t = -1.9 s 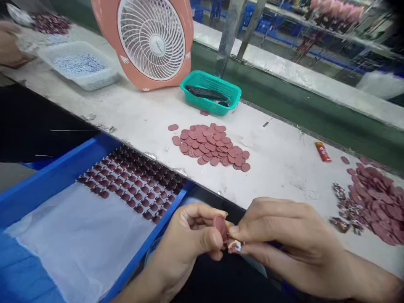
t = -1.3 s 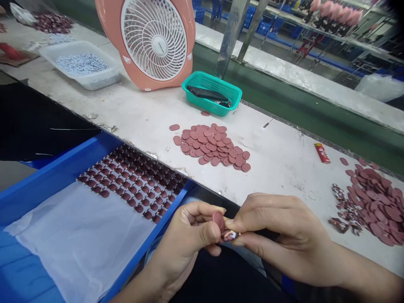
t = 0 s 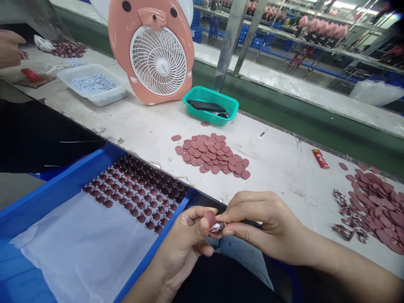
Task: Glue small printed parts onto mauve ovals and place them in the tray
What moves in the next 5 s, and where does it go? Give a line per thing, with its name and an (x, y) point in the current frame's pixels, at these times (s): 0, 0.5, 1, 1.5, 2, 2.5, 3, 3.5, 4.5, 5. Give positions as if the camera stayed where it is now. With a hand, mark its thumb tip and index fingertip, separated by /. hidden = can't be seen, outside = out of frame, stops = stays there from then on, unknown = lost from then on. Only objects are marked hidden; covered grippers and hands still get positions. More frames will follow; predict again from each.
clear glue bottle: (251, 148) (251, 148) (251, 148) (251, 148) (251, 148) (251, 148) (261, 144) (235, 213) (303, 222) (295, 235)
mauve oval: (210, 220) (206, 185) (176, 192) (112, 212) (114, 211) (114, 208) stops
small printed part: (217, 227) (203, 194) (166, 195) (105, 210) (108, 209) hidden hidden hidden hidden hidden
mauve oval: (176, 138) (176, 138) (176, 138) (176, 138) (176, 138) (176, 138) (175, 137) (216, 241) (203, 213) (208, 216)
left hand: (213, 219)/(215, 216) (199, 202)/(193, 196) (166, 194)/(168, 196) (110, 209)/(107, 208) (114, 209)/(109, 208) (159, 156)/(160, 149) (180, 141)/(178, 142) (213, 240)/(211, 238) (200, 215)/(203, 201) (209, 220)/(208, 202)
right hand: (223, 231)/(214, 231) (213, 200)/(209, 194) (185, 235)/(182, 227) (220, 218)/(214, 218) (227, 212)/(221, 210) (249, 151)/(265, 139) (241, 146)/(249, 145) (213, 237)/(220, 218) (330, 227)/(280, 199) unknown

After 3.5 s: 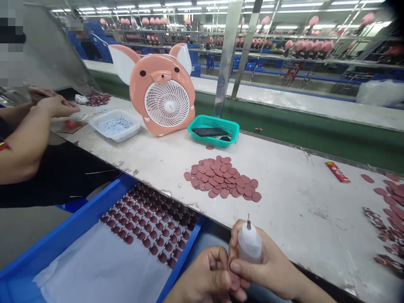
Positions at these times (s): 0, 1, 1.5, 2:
clear glue bottle: (250, 244) (324, 257) (317, 273) (308, 293)
mauve oval: (234, 279) (216, 246) (222, 249) (222, 253)
left hand: (230, 277)/(228, 275) (213, 250)/(215, 231) (223, 255)/(220, 234) (222, 260)/(221, 236)
right hand: (228, 274)/(235, 249) (352, 264)/(295, 229) unknown

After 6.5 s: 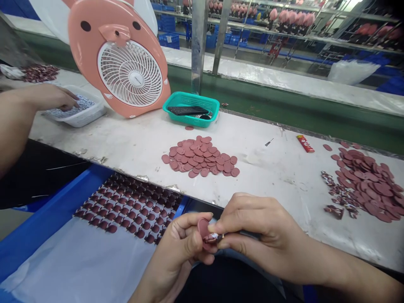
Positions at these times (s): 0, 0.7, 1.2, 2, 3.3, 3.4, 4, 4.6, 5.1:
mauve oval: (205, 230) (200, 235) (196, 231) (190, 230) (164, 206) (138, 215) (120, 235) hidden hidden
small printed part: (213, 237) (210, 250) (206, 240) (199, 240) (154, 212) (129, 218) (113, 236) hidden hidden
left hand: (205, 233)/(208, 217) (201, 242)/(206, 223) (193, 236)/(201, 220) (191, 233)/(196, 219) (155, 213)/(158, 211) (132, 217)/(134, 216) (120, 232)/(116, 232) (147, 197)/(144, 190) (168, 170)/(174, 165)
right hand: (218, 242)/(203, 240) (214, 252)/(207, 248) (214, 257)/(197, 228) (204, 242)/(192, 241) (174, 245)/(168, 239) (184, 251)/(177, 249) (212, 220)/(206, 219) (247, 174)/(265, 157) (256, 153)/(253, 153)

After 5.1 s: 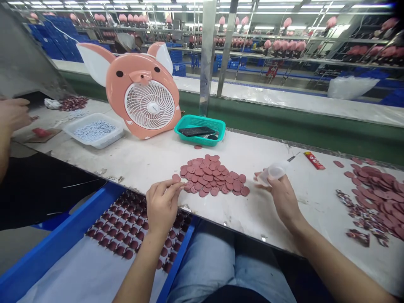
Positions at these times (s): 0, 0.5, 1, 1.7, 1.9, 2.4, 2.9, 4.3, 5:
clear glue bottle: (274, 173) (233, 217) (283, 234) (278, 263) (276, 263) (280, 260) (278, 261) (255, 151) (253, 158)
mauve oval: (188, 185) (213, 236) (203, 243) (207, 249) (207, 250) (206, 248) (206, 249) hidden hidden
left hand: (181, 189)/(187, 185) (218, 249)/(215, 224) (199, 243)/(201, 228) (205, 253)/(205, 233) (204, 254)/(206, 232) (204, 250)/(204, 231) (206, 251)/(206, 232) unknown
right hand: (266, 173)/(263, 172) (214, 227)/(216, 218) (296, 234)/(268, 216) (282, 283)/(265, 240) (282, 276)/(264, 238) (285, 271)/(266, 238) (283, 273)/(264, 238) (248, 149)/(246, 148) (261, 117)/(262, 116)

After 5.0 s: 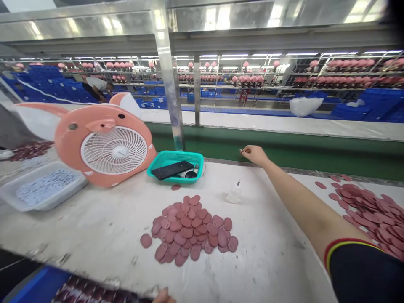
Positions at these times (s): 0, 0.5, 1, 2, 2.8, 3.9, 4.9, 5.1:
small printed part: (242, 151) outside outside hidden outside outside outside outside
right hand: (239, 147)/(240, 146) outside outside unknown

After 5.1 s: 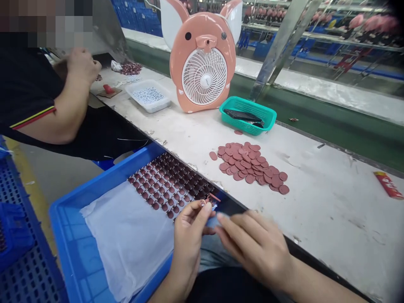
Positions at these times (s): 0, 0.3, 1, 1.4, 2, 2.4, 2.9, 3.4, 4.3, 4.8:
clear glue bottle: (302, 159) (302, 159) (302, 159) (302, 159) (302, 159) (294, 149) (273, 200) (273, 213) (335, 255) (333, 252)
mauve oval: (214, 198) (162, 207) (157, 213) hidden hidden hidden hidden hidden hidden hidden
small printed part: (205, 202) (155, 208) (152, 212) hidden hidden hidden hidden hidden hidden hidden
mauve oval: (213, 156) (213, 156) (213, 156) (213, 156) (213, 155) (217, 164) (244, 220) (234, 215) (245, 219) (244, 221)
left hand: (210, 203)/(205, 205) (162, 207)/(157, 209) (159, 212)/(155, 211) (165, 199)/(162, 198) (215, 155)/(214, 158) (215, 155)/(218, 169) (246, 204)/(244, 222) (238, 218)/(235, 202) (244, 219)/(241, 207) (242, 222)/(239, 208)
right hand: (223, 229)/(219, 220) (254, 242)/(247, 240) (264, 229)/(260, 226) (294, 209)/(301, 200) (299, 158)/(300, 154) (279, 149)/(280, 148) (247, 212)/(251, 205) (270, 213)/(269, 202) (338, 272)/(313, 234) (333, 263)/(311, 232)

